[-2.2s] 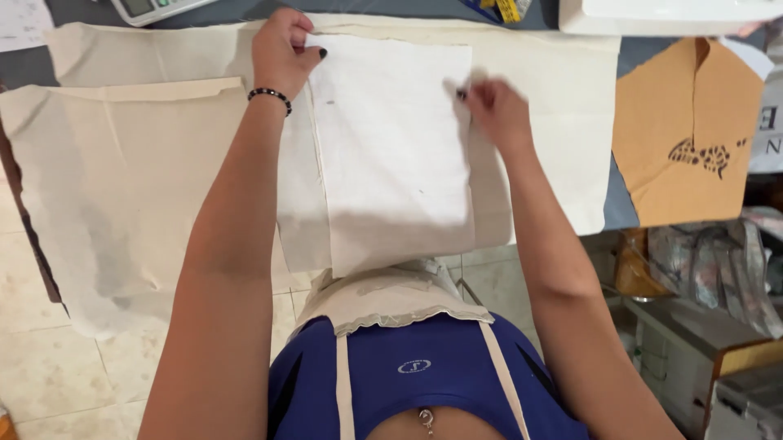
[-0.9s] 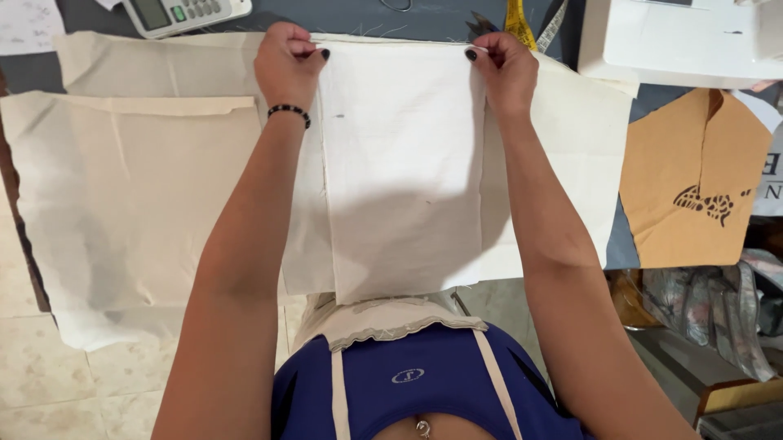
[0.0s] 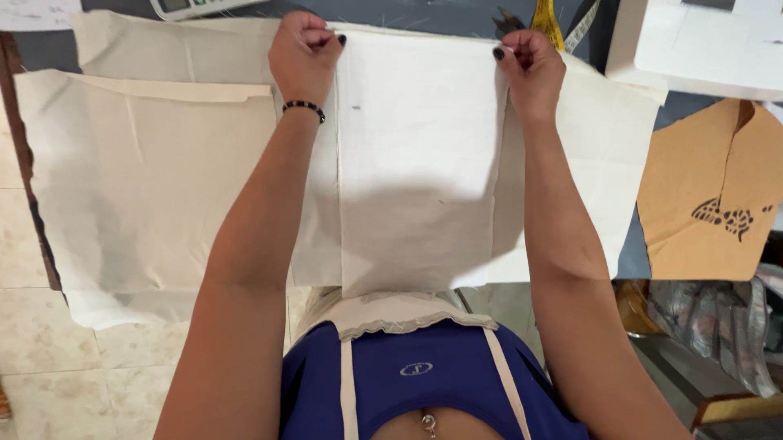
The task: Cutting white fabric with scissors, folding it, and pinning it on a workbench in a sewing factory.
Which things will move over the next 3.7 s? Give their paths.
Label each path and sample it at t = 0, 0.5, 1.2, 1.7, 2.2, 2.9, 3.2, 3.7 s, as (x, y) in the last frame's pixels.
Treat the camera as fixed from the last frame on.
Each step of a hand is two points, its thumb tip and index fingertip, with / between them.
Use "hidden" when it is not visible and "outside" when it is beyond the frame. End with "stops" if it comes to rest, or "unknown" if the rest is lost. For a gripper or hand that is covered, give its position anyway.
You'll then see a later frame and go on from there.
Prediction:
white rectangular fabric piece: (420, 159) (414, 162) (424, 173) (424, 173) (424, 173) (396, 223) (400, 243) (418, 210)
large cream fabric sheet: (511, 171) (511, 171) (511, 171) (511, 171) (515, 187) (516, 213) (522, 210) (537, 211)
left hand: (336, 39)/(324, 29) (417, 101)/(419, 85) unknown
right hand: (500, 49)/(506, 42) (499, 53)/(503, 44) (420, 233)/(427, 188) (392, 265)/(396, 219) (388, 273)/(391, 219) (396, 265)/(394, 226) (398, 270)/(395, 232) (401, 273)/(398, 226)

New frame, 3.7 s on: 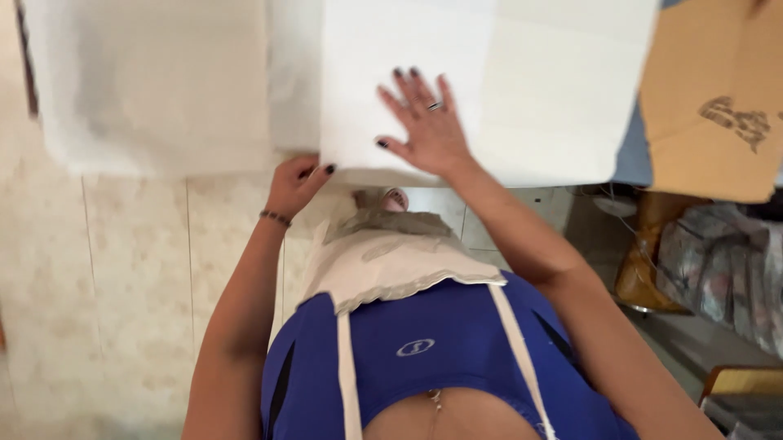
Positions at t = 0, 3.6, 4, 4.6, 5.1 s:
white rectangular fabric piece: (401, 67) (393, 50) (393, 50) (416, 34) (416, 36)
large cream fabric sheet: (526, 79) (319, 56) (335, 83) (330, 33) (326, 20)
silver scissors: hidden (382, 156) (336, 210) (325, 210) (321, 183)
left hand: (329, 166)/(318, 178) outside outside (341, 134)/(341, 135) (362, 120)/(346, 116)
right hand: (379, 137)/(380, 87) (347, 143)/(367, 156) (306, 186)/(315, 203) (306, 185)/(311, 199) (295, 174)/(303, 183)

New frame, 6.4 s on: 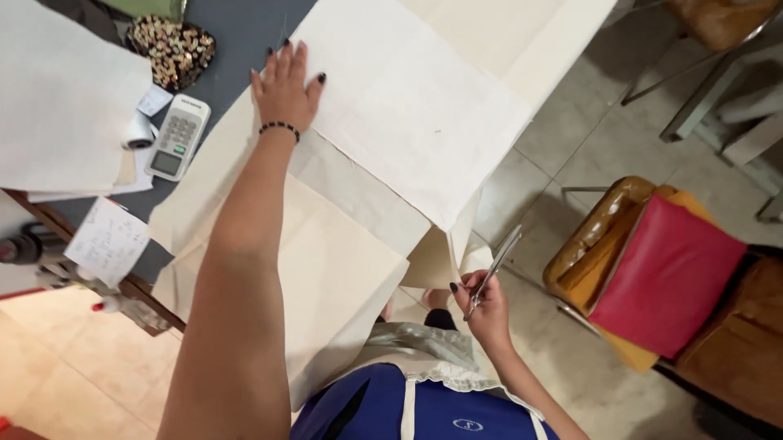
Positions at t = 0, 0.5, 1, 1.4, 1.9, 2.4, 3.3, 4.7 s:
white rectangular fabric piece: (398, 104) (398, 104) (398, 104) (412, 127) (438, 128) (438, 128) (409, 93) (389, 81)
large cream fabric sheet: (355, 189) (349, 183) (353, 193) (337, 176) (349, 175) (334, 169) (322, 174) (464, 20)
silver scissors: (492, 271) (480, 266) (473, 279) (472, 276) (461, 270) (436, 282) (541, 283) outside
left hand: (317, 76)/(300, 44) (278, 81)/(272, 74) (315, 108)/(309, 125) (443, 220)/(446, 226) (438, 191)/(427, 206) (440, 187)/(436, 199) (433, 193)/(424, 190) (356, 140)/(360, 152)
right hand: (456, 287)/(470, 286) (446, 281)/(461, 281) (447, 281)/(460, 283) (443, 280)/(456, 278) (434, 283)/(444, 278) (433, 299)/(407, 298) (514, 301)/(515, 291) outside

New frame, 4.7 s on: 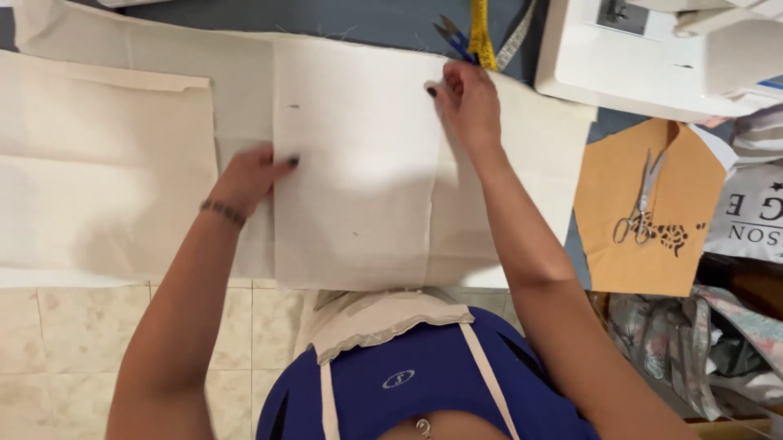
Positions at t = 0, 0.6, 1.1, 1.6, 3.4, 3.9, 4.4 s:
left hand: (294, 162)/(287, 171) (307, 73)/(318, 57) (306, 33)/(309, 30) (301, 40)/(297, 32) (378, 58)/(365, 67) (395, 63)/(386, 64) (414, 64)/(396, 50)
right hand: (437, 88)/(446, 73) (415, 66)/(419, 47) (405, 56)/(410, 57) (411, 53)/(410, 46) outside unknown

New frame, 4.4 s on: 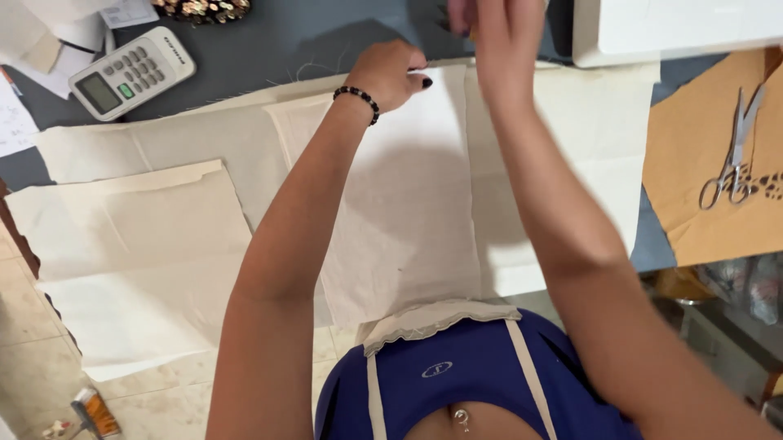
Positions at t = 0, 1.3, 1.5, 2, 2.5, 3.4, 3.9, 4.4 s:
white rectangular fabric piece: (391, 196) (394, 201) (396, 201) (385, 205) (378, 202) (362, 215) (366, 215) (371, 210)
large cream fabric sheet: (495, 196) (538, 171) (541, 168) (493, 215) (485, 207) (477, 201) (466, 192) (476, 192)
yellow-headed pin: hidden (447, 89) (437, 93) (431, 87) stops
left hand: (423, 79)/(400, 75) (415, 87)/(421, 82) (423, 89)/(426, 98) (372, 105)/(380, 89) (296, 112)/(272, 134) (284, 113)/(275, 132) (298, 108)/(296, 124) (303, 118)/(311, 112)
right hand: outside/(460, 29) (458, 90)/(455, 93) (450, 92)/(446, 92) (448, 74)/(453, 74) outside (316, 115)/(318, 119) (322, 116)/(323, 120) (325, 117)/(321, 121)

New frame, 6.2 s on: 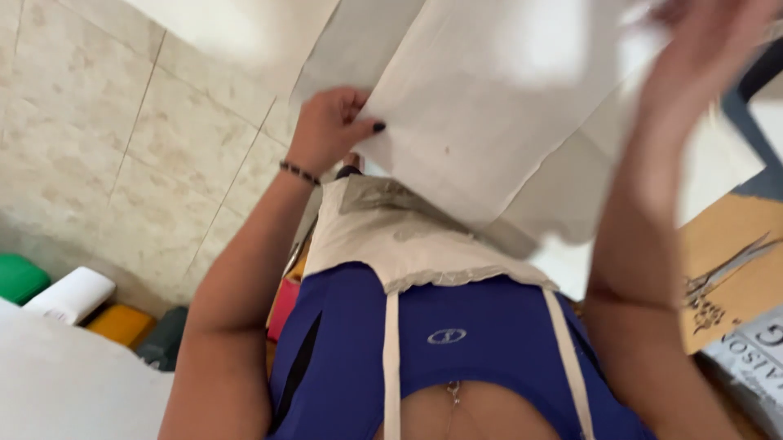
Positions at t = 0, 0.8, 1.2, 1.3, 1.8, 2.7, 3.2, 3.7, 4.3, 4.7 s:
white rectangular fabric piece: (489, 92) (444, 145) (450, 146) (452, 146) (456, 150) (506, 74) (503, 76) (485, 55) (450, 100) (451, 104)
large cream fabric sheet: (575, 183) (529, 226) (531, 225) (532, 226) (535, 226) (593, 185) (574, 183) outside (388, 45) (389, 24)
silver scissors: (720, 277) (720, 277) (720, 277) (720, 277) (720, 277) (720, 277) (608, 313) (474, 356) (343, 159) (310, 136)
left hand: (377, 122)/(371, 110) (368, 150)/(364, 119) (369, 160)/(385, 120) (370, 161)/(388, 121) (364, 161)/(378, 144) (372, 152)/(393, 122) (384, 148)/(392, 134) (380, 128)/(389, 119) (380, 134)/(393, 121) (384, 123)/(387, 112)
right hand: (665, 39)/(618, 38) (402, 163)/(398, 163) (397, 156)/(396, 154) (394, 156)/(393, 155) (404, 159)/(395, 158) (682, 279)/(703, 280) unknown

